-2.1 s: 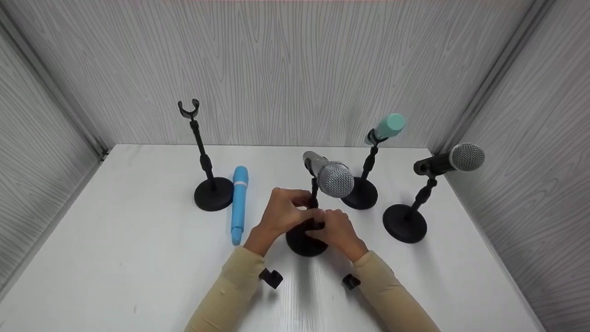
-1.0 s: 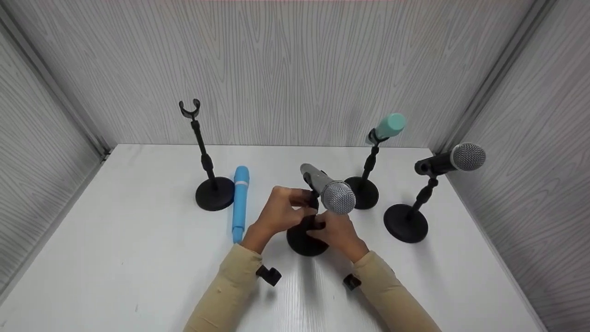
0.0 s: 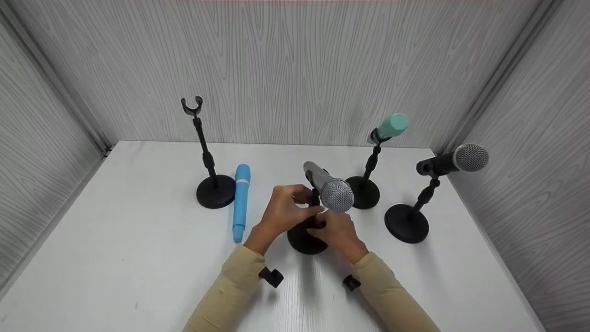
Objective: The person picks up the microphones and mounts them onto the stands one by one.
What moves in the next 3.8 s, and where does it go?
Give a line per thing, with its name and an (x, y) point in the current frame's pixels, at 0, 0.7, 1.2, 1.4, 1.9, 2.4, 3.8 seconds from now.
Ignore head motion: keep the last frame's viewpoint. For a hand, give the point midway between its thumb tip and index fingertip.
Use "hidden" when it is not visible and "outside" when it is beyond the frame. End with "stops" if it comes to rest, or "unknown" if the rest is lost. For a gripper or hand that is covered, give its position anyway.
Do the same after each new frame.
left hand: (315, 199) (314, 199) (313, 199) (313, 199) (316, 201) (315, 200) (305, 217)

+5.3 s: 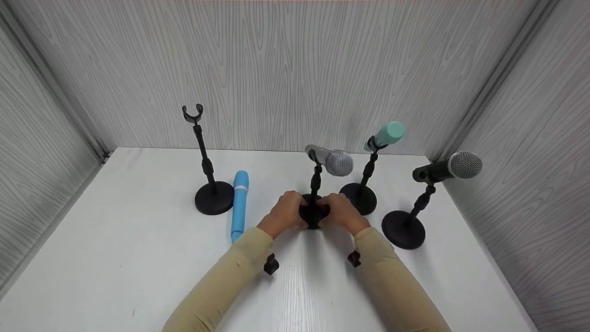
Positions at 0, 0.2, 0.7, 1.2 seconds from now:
silver microphone: (330, 159) (330, 152) (329, 146) (329, 146)
black microphone stand: (315, 187) (315, 181) (316, 175) (315, 175)
left hand: (303, 212) (303, 205) (302, 201) (262, 189)
right hand: (313, 210) (314, 204) (315, 200) (291, 205)

